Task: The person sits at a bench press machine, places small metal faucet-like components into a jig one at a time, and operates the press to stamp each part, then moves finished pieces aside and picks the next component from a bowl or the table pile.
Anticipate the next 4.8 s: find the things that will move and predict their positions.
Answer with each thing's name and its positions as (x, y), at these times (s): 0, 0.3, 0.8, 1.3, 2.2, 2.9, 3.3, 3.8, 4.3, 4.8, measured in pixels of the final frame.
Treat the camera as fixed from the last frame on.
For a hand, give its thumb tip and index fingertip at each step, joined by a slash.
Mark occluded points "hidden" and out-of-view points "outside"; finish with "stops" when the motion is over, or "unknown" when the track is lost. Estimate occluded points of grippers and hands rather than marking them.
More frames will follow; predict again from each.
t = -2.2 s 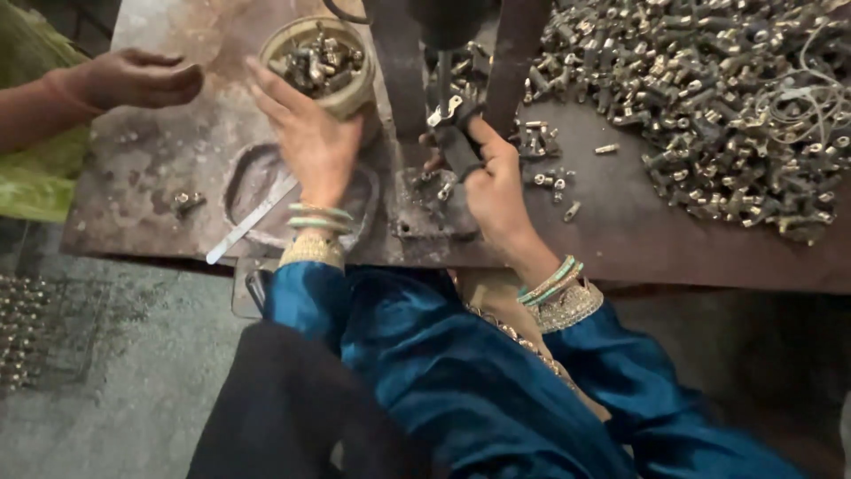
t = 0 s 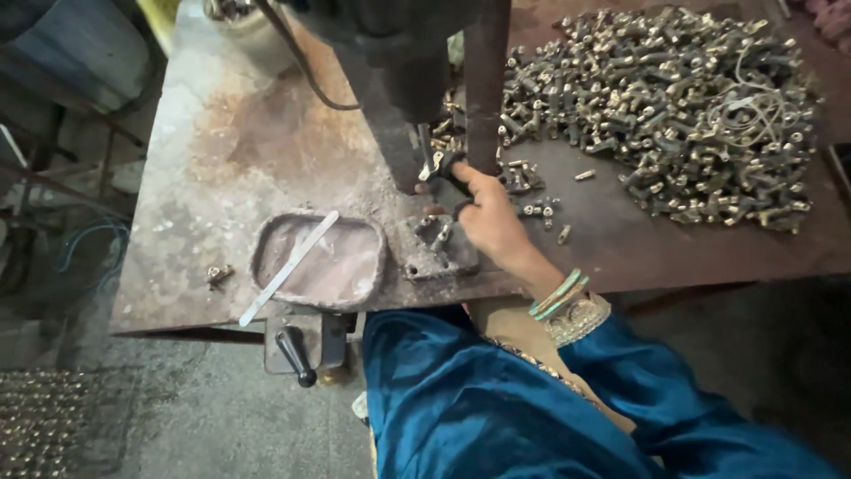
black handheld part holder: (452, 186) (443, 191) (454, 204) (456, 212) (452, 211) (455, 202) (454, 199) (461, 205) (470, 219) (496, 268)
small metal faucet body: (431, 165) (425, 170) (440, 179) (440, 187) (437, 186) (439, 179) (438, 176) (439, 182) (450, 204) hidden
right hand: (443, 197)/(425, 179) (452, 209)/(426, 176) (454, 216)/(433, 195) (459, 221)/(438, 198) (451, 217)/(431, 203) (452, 207)/(433, 187) (450, 206)/(429, 191) (453, 208)/(434, 198) (469, 226)/(456, 206) (514, 288)/(488, 270)

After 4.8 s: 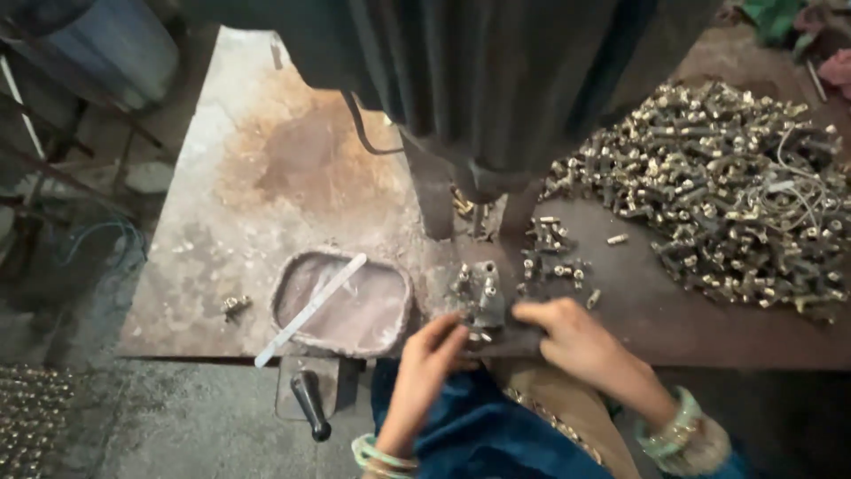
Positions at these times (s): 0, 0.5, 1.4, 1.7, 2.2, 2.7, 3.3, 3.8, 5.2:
round yellowish plastic tub: hidden hidden hidden hidden hidden hidden hidden (330, 167) (361, 219)
black handheld part holder: (519, 319) (494, 278) (483, 252) (483, 257) (488, 255) (486, 263) (484, 256) (484, 259) (485, 263)
small metal faucet body: (488, 289) (476, 268) (480, 230) (481, 237) (483, 239) (482, 247) (480, 251) (477, 247) (471, 243)
left hand: (469, 335)/(469, 318) (482, 285)/(465, 259) (469, 316)/(462, 298) (464, 298)/(445, 268) (469, 293)/(456, 280) (464, 307)/(441, 278) (432, 300)/(400, 270) (313, 172)/(308, 164) (460, 325)/(448, 287)
right hand: (536, 342)/(510, 320) (496, 288)/(482, 252) (476, 260)/(463, 243) (480, 260)/(465, 244) (484, 266)/(465, 242) (488, 266)/(468, 244) (485, 264)/(461, 239) (488, 269)/(466, 245) (489, 277)/(467, 255)

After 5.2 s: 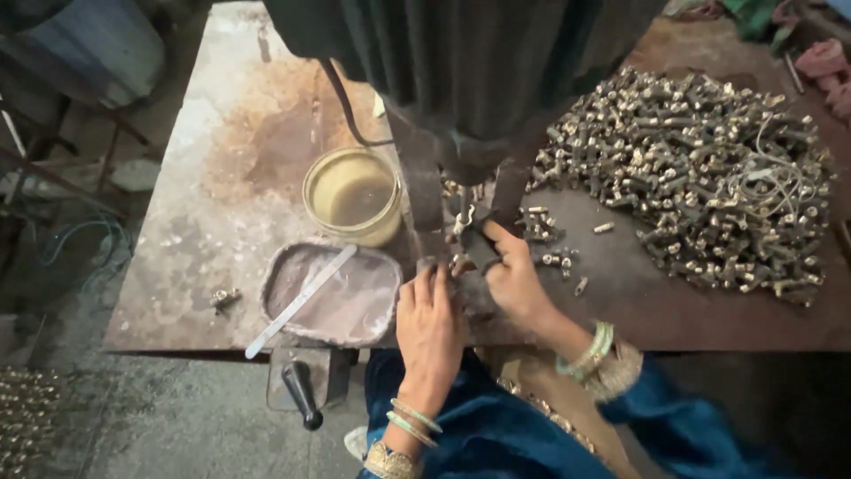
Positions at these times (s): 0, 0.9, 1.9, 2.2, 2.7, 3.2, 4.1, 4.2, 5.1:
black handheld part holder: (479, 246) (479, 253) (485, 265) (500, 299) (530, 290) (565, 321) (571, 349) (579, 352) (470, 362)
small metal faucet body: (464, 221) (464, 230) (459, 251) (474, 281) (374, 201) hidden hidden hidden hidden
small metal faucet body: hidden hidden hidden hidden hidden (524, 317) (575, 327) (585, 331) (452, 341)
left hand: (454, 307)/(442, 269) (426, 309)/(423, 288) (439, 282)/(450, 252) (452, 295)/(451, 277) (392, 210)/(380, 190) (500, 309)/(513, 304) (521, 288)/(525, 263) (525, 282)/(524, 271) (353, 339)/(359, 327)
right hand: (482, 260)/(461, 238) (481, 267)/(457, 240) (499, 283)/(485, 253) (509, 308)/(491, 280) (543, 305)/(544, 279) (570, 315)/(547, 306) (577, 341)/(560, 330) (584, 343)/(566, 333) (462, 359)/(445, 352)

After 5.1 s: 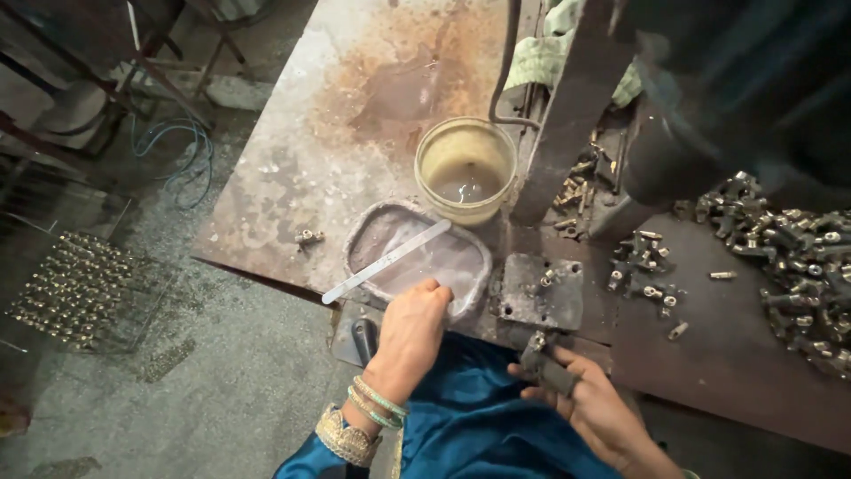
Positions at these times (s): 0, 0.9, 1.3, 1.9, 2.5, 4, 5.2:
black handheld part holder: (551, 371) (562, 306) (596, 293) (611, 265) (598, 252) (616, 270) (604, 267)
small metal faucet body: (536, 345) (546, 277) (582, 265) (576, 248) (571, 235) (603, 238) (594, 237)
left hand: (437, 313)/(445, 303) (534, 288)/(541, 277) (583, 259)/(569, 244) (575, 312)/(587, 283) (623, 331)/(618, 312) (452, 324)/(467, 308) (532, 340)/(528, 327)
right hand: (544, 366)/(523, 352) (572, 321)/(555, 287) (591, 290)/(581, 267) (607, 278)/(589, 251) (605, 269)/(588, 238) (615, 286)/(602, 243) (604, 276)/(586, 238)

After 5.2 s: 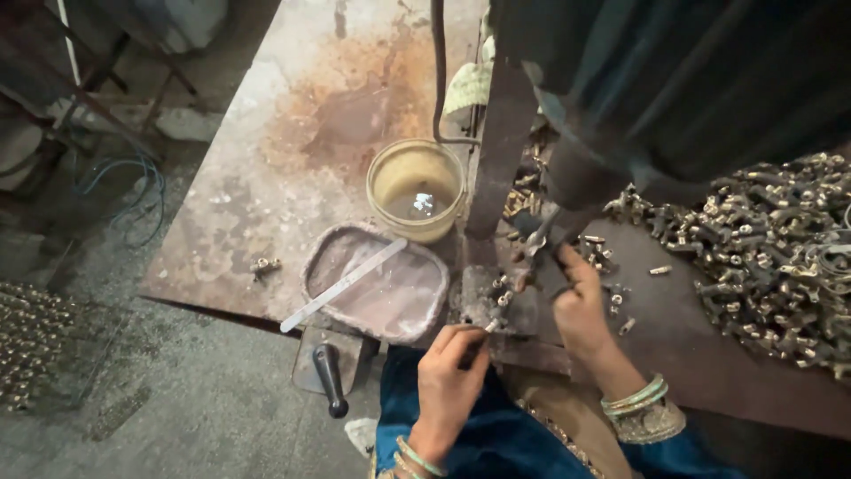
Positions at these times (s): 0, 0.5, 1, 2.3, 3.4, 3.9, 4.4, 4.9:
black handheld part holder: (548, 266) (548, 266) (551, 261) (555, 266) (554, 332) (540, 296) (555, 263) (528, 248)
small metal faucet body: (537, 239) (540, 237) (542, 230) (541, 238) (535, 310) (450, 204) hidden hidden
small metal faucet body: hidden (520, 298) (520, 298) (520, 298) hidden hidden (545, 236) (503, 231)
left hand: (488, 341)/(483, 329) (513, 328)/(498, 325) (511, 299)/(511, 271) (509, 315)/(498, 287) (512, 310)/(515, 290) (458, 231)/(457, 207) (550, 258)/(536, 233) (616, 324)/(606, 296)
right hand: (549, 275)/(530, 240) (547, 273)/(532, 246) (549, 278)/(534, 245) (555, 271)/(536, 239) (569, 332)/(555, 295) (564, 327)/(539, 303) (557, 280)/(541, 238) (548, 282)/(545, 236)

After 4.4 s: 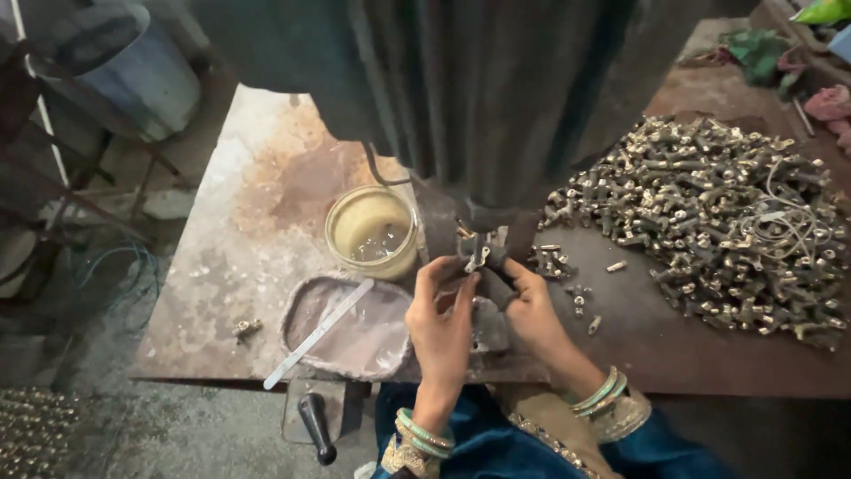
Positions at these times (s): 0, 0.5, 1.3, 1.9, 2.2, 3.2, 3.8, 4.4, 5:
black handheld part holder: (495, 281) (473, 271) (497, 258) (503, 260) (495, 270) (493, 273) (484, 275) stops
small metal faucet body: (477, 258) (449, 259) (470, 253) (475, 248) (470, 254) (480, 251) (473, 249) stops
small metal faucet body: hidden hidden (523, 340) (475, 296) (471, 319) stops
left hand: (474, 279)/(458, 258) (569, 327)/(554, 302) (531, 345)/(524, 321) (481, 336)/(485, 323) (537, 342)/(537, 335) (373, 348)/(377, 337) (451, 354)/(443, 347) (471, 346)/(462, 310) (464, 308)/(462, 297)
right hand: (500, 296)/(478, 260) (497, 299)/(486, 257) (493, 271)/(470, 254) (494, 272)/(472, 256) (496, 276)/(470, 251) (489, 280)/(469, 256) (484, 280)/(464, 253) (488, 290)/(466, 261) (490, 287)/(471, 257)

